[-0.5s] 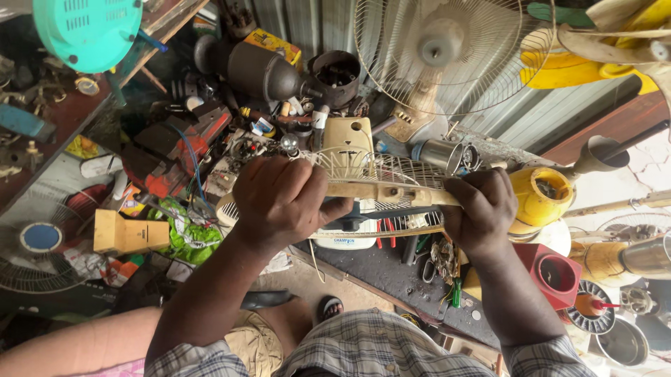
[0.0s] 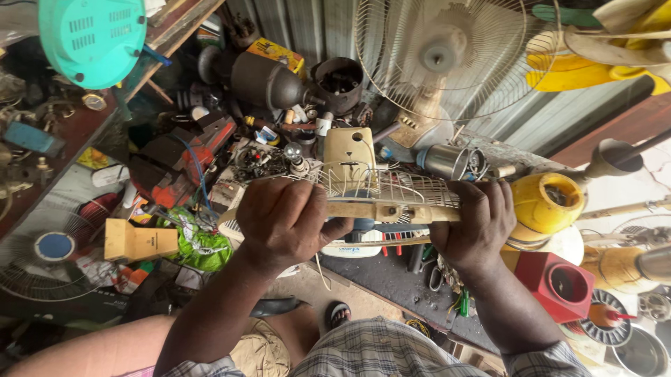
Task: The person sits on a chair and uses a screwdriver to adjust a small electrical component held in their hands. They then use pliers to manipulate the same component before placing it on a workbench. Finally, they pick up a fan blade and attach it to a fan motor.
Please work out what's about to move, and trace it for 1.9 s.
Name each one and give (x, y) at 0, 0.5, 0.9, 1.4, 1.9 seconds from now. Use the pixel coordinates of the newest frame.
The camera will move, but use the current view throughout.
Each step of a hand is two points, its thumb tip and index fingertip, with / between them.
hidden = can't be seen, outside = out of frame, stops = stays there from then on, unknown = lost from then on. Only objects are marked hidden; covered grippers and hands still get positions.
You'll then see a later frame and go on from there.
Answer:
left hand: (358, 220)/(316, 190) (361, 219)/(319, 194) (367, 217)/(320, 196) (350, 221)/(325, 200) (334, 231)/(310, 207)
right hand: (437, 205)/(454, 181) (432, 205)/(444, 173) (430, 207)/(441, 173) (423, 208)/(439, 172) (426, 223)/(440, 183)

